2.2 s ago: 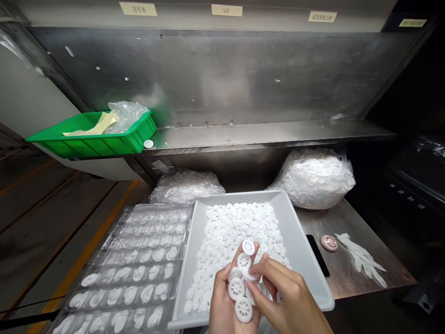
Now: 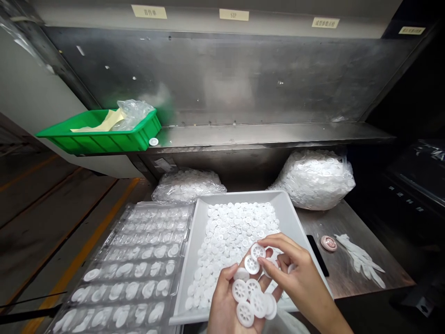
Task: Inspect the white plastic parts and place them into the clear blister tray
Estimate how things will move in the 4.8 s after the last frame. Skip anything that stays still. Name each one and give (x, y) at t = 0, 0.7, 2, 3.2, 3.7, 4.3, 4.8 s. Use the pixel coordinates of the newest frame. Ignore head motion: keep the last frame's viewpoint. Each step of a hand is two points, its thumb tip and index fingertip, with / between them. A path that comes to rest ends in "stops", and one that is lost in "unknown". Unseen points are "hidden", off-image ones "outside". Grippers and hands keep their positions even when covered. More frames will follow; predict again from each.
handful of white plastic discs: (253, 286) (248, 279) (246, 277) (239, 276) stops
white plastic disc: hidden hidden hidden hidden (289, 280) (292, 289) hidden
left hand: (245, 267)/(257, 245) (235, 260)/(247, 241) (229, 260)/(240, 242) (225, 261)/(235, 241) (227, 262)/(238, 245) (222, 265)/(233, 249) (225, 262)/(241, 243)
right hand: (263, 260)/(257, 249) (262, 297)/(257, 279) (266, 282)/(261, 260) (256, 304)/(251, 283) (269, 267)/(267, 279) (273, 279)/(268, 282) (259, 305)/(251, 294)

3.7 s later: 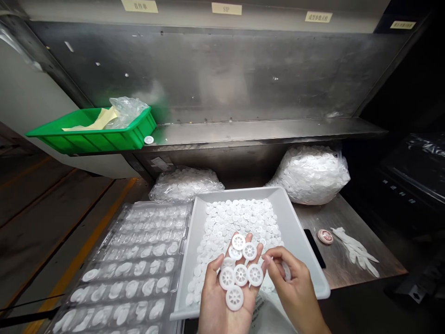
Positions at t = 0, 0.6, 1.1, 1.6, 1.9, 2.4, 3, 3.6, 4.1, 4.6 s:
left hand: (225, 256)/(236, 239) (220, 258)/(231, 244) (222, 256)/(239, 237) (222, 256)/(236, 238) (227, 255)/(239, 236) (226, 257)/(239, 239) (228, 256)/(238, 240) (237, 256)/(244, 241) (236, 256)/(244, 239) (230, 253)/(238, 238)
right hand: (266, 259)/(265, 271) (269, 270)/(265, 273) (256, 295)/(248, 285) (262, 288)/(252, 281) (252, 288)/(243, 280) (254, 287)/(246, 284) (259, 287)/(252, 277) (247, 307)/(240, 292) (248, 311)/(239, 292) (251, 308)/(245, 292)

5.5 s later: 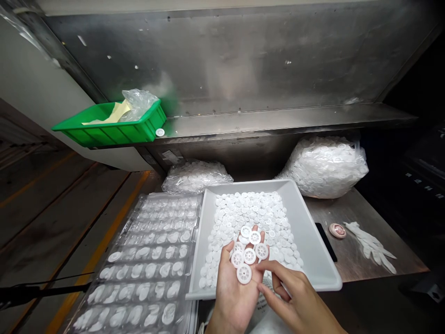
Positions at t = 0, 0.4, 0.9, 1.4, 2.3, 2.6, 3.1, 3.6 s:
handful of white plastic discs: (248, 253) (248, 253) (257, 262) (254, 260) (258, 265) (260, 266) (260, 264) (265, 270)
left hand: (242, 243)/(248, 228) (241, 242)/(253, 227) (250, 243)/(260, 232) (251, 243)/(260, 235) (253, 246)/(263, 233) (251, 248)/(260, 233) (257, 253)/(266, 235) (251, 255)/(258, 232)
right hand: (263, 287)/(256, 275) (264, 288)/(256, 276) (265, 288)/(257, 270) (264, 288)/(255, 273) (266, 285)/(256, 264) (265, 285)/(255, 261) (259, 296)/(248, 260) (261, 306)/(245, 269)

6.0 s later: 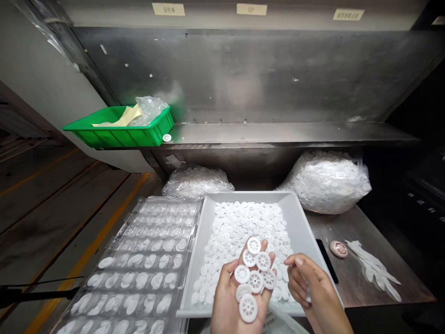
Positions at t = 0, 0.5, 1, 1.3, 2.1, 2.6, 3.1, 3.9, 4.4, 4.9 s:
handful of white plastic discs: (254, 276) (252, 264) (249, 254) (252, 263) (252, 261) (271, 249) (263, 259) (271, 264) (283, 269) (295, 273)
right hand: (295, 260)/(284, 263) (322, 195)/(316, 193) (307, 220)/(295, 207) (308, 237)/(291, 220) (303, 245)/(288, 227) (279, 230)/(261, 219) (281, 232)/(265, 221) (298, 243)/(275, 234) unknown

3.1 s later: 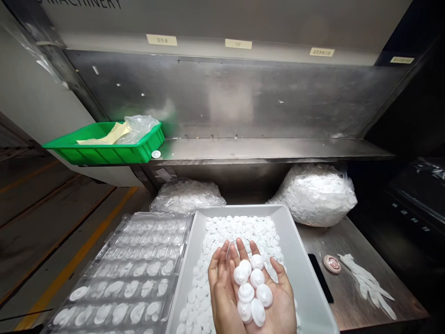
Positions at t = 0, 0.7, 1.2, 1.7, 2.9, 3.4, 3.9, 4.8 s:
handful of white plastic discs: (252, 289) (258, 299) (271, 303) (283, 307) hidden (254, 277) (262, 303) (275, 328)
left hand: (223, 265)/(221, 250) (237, 290)/(218, 258) unknown
right hand: (271, 256)/(255, 244) (285, 272)/(263, 263) unknown

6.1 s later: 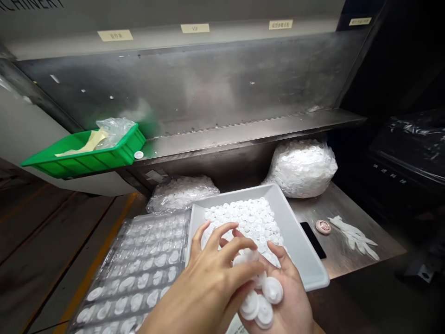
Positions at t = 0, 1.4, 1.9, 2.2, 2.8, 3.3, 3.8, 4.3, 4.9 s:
handful of white plastic discs: (259, 293) (245, 249) (246, 241) (245, 243) (251, 269) (247, 273) (247, 268) (246, 266) (241, 267)
left hand: (249, 279)/(267, 275) (190, 185)/(190, 182) (177, 200)/(178, 197) (211, 238)/(214, 226) (235, 265)/(234, 254) (224, 250)/(227, 235) (202, 252)/(211, 230) (220, 257)/(221, 239) (224, 256)/(223, 237)
right hand: (262, 241)/(242, 235) (251, 229)/(234, 229) (254, 218)/(238, 215) (260, 215)/(232, 209) (264, 231)/(230, 222) (263, 237)/(227, 229) (267, 237)/(233, 228) (265, 238)/(243, 229) (258, 278)/(241, 237)

